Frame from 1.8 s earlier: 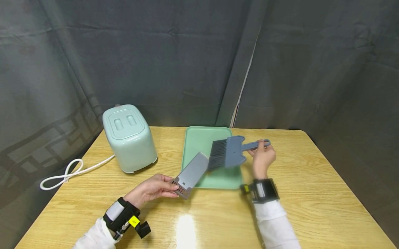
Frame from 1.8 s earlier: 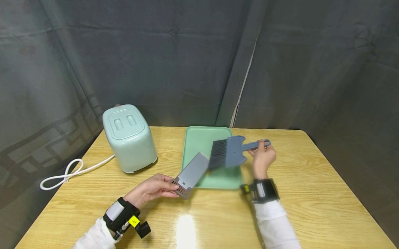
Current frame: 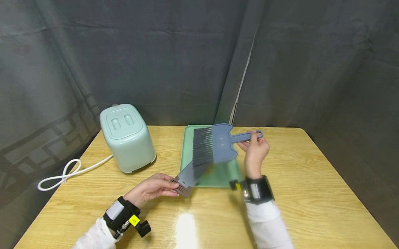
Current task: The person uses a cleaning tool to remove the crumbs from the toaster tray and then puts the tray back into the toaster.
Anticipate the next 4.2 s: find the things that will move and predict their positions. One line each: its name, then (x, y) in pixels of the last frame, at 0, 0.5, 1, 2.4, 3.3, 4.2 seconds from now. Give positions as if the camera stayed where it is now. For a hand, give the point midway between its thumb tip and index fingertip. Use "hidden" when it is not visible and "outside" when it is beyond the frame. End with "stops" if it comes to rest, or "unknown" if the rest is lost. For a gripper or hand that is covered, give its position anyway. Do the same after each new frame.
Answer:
blue-gray hand brush: (220, 143) (208, 153) (209, 155) (225, 148) (232, 145) (231, 139)
right hand: (254, 133) (238, 137) (237, 138) (254, 135) (259, 133) (259, 127)

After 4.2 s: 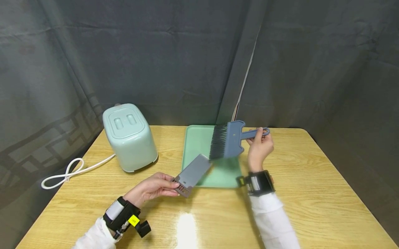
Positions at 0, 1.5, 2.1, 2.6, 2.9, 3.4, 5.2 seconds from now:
blue-gray hand brush: (233, 140) (217, 144) (225, 145) (230, 146) (233, 146) (236, 145) (276, 136)
right hand: (261, 128) (245, 131) (253, 132) (259, 133) (262, 134) (267, 134) (290, 154)

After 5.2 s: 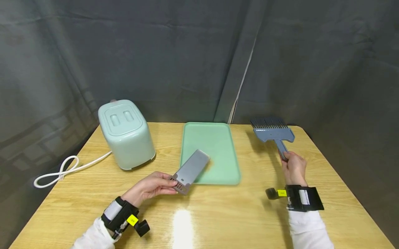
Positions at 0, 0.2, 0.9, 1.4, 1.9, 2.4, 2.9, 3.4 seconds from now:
blue-gray hand brush: (274, 133) (274, 136) (275, 143) (275, 148) stops

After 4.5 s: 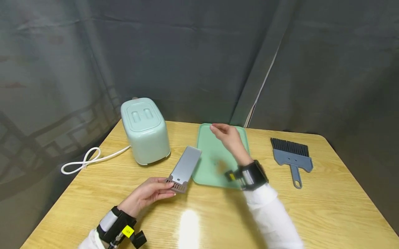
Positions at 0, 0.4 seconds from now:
gray metal crumb tray: (185, 169) (175, 172)
right hand: (214, 126) (184, 126)

